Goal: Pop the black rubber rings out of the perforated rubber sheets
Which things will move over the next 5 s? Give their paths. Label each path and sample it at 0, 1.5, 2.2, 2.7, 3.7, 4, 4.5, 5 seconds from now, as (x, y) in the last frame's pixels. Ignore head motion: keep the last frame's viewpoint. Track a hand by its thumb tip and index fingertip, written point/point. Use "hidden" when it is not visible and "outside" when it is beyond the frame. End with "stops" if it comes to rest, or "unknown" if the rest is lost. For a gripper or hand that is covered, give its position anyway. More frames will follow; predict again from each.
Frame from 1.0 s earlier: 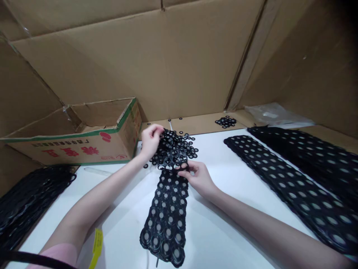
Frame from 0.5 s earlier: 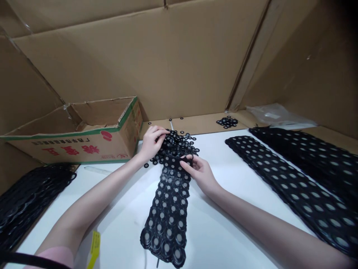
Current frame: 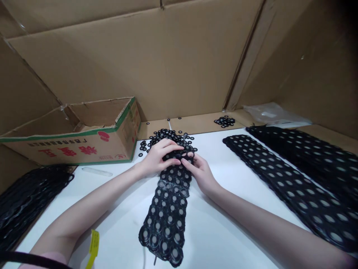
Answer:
black perforated rubber sheet: (168, 202) (169, 195) stops
left hand: (181, 162)/(184, 150) (179, 162)/(177, 159) (179, 163)/(178, 161) (175, 151)/(170, 151) (166, 138)/(171, 138) (185, 164)/(190, 159) (183, 159)/(187, 160) (178, 147)/(180, 150)
right hand: (182, 160)/(184, 159) (179, 163)/(184, 161) (178, 164)/(184, 164) (176, 166)/(183, 166) (178, 165)/(180, 167) (178, 164)/(181, 169) (178, 166)/(189, 174) (176, 167)/(178, 172)

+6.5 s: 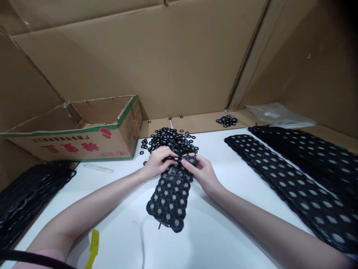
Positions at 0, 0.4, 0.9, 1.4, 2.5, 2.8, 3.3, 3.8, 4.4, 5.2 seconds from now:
left hand: (178, 161)/(178, 159) (177, 160)/(177, 159) (179, 160)/(178, 160) (178, 155)/(176, 157) (170, 139)/(176, 136) (191, 165)/(193, 160) (185, 152)/(187, 157) (167, 125)/(169, 126) (180, 169)/(182, 153) (176, 160)/(176, 160)
right hand: (183, 161)/(184, 161) (180, 165)/(183, 164) (180, 164)/(184, 164) (180, 165)/(186, 166) (179, 164)/(184, 168) (179, 165)/(187, 172) (180, 166)/(186, 173) (179, 166)/(177, 163) (184, 160)/(182, 156) (179, 165)/(183, 162)

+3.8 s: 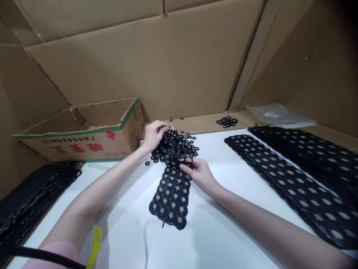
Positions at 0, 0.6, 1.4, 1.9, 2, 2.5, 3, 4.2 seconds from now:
black perforated rubber sheet: (172, 188) (173, 185) (174, 180) (172, 179) (172, 179) (173, 180) (173, 181) (172, 186)
left hand: (167, 126)/(169, 127) (179, 168)/(182, 153) (176, 160)/(176, 160) (176, 151)/(174, 152) (171, 142)/(169, 143) (166, 130)/(170, 129) (181, 167)/(181, 154) (185, 161)/(184, 163)
right hand: (179, 165)/(177, 163) (184, 160)/(182, 156) (179, 165)/(183, 162) (179, 164)/(182, 162) (179, 165)/(183, 163) (180, 164)/(184, 162) (182, 163)/(183, 156) (179, 166)/(182, 172)

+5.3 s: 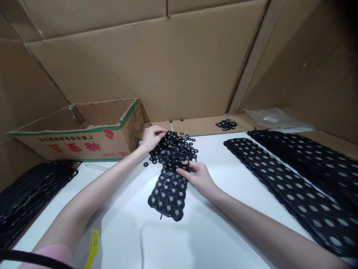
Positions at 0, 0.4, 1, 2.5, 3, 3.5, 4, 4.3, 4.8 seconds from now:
black perforated rubber sheet: (171, 185) (173, 180) (176, 179) (173, 176) (174, 178) (173, 182) (174, 181) (174, 181) (174, 177)
left hand: (165, 133)/(169, 132) (174, 160)/(178, 149) (177, 163)/(179, 160) (162, 127)/(161, 128) (167, 133)/(171, 131) (188, 166)/(192, 157) (179, 159)/(184, 163) (182, 160)/(186, 162) (182, 149)/(179, 150)
right hand: (177, 169)/(179, 171) (181, 164)/(182, 165) (183, 162)/(184, 166) (177, 167)/(182, 169) (178, 167)/(182, 168) (179, 168)/(186, 170) (180, 166)/(187, 173) (181, 166)/(186, 173) (179, 167)/(183, 173)

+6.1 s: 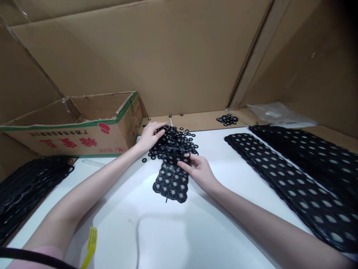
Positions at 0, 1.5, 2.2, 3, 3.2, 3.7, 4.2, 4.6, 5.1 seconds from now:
left hand: (165, 130)/(168, 124) (174, 160)/(173, 160) (176, 159)/(176, 159) (175, 151)/(177, 155) (171, 146)/(174, 150) (164, 124)/(167, 125) (179, 157)/(185, 147) (178, 157)/(179, 152) (179, 158)/(180, 159)
right hand: (178, 162)/(180, 163) (180, 163)/(183, 165) (181, 162)/(183, 162) (180, 162)/(187, 162) (179, 161)/(187, 162) (178, 161)/(185, 161) (180, 160)/(182, 159) (178, 163)/(180, 161) (177, 162)/(186, 168)

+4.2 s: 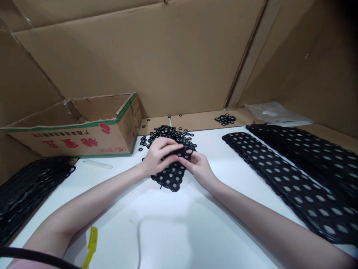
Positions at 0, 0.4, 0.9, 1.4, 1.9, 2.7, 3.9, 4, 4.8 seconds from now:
left hand: (178, 155)/(183, 146) (177, 156)/(178, 150) (178, 156)/(179, 158) (180, 156)/(180, 156) (181, 151)/(179, 154) (162, 128)/(167, 124) (174, 161)/(173, 156) stops
right hand: (178, 158)/(181, 157) (177, 161)/(178, 160) (176, 160)/(184, 166) (177, 160)/(184, 166) (179, 163)/(185, 166) (177, 160)/(186, 164) stops

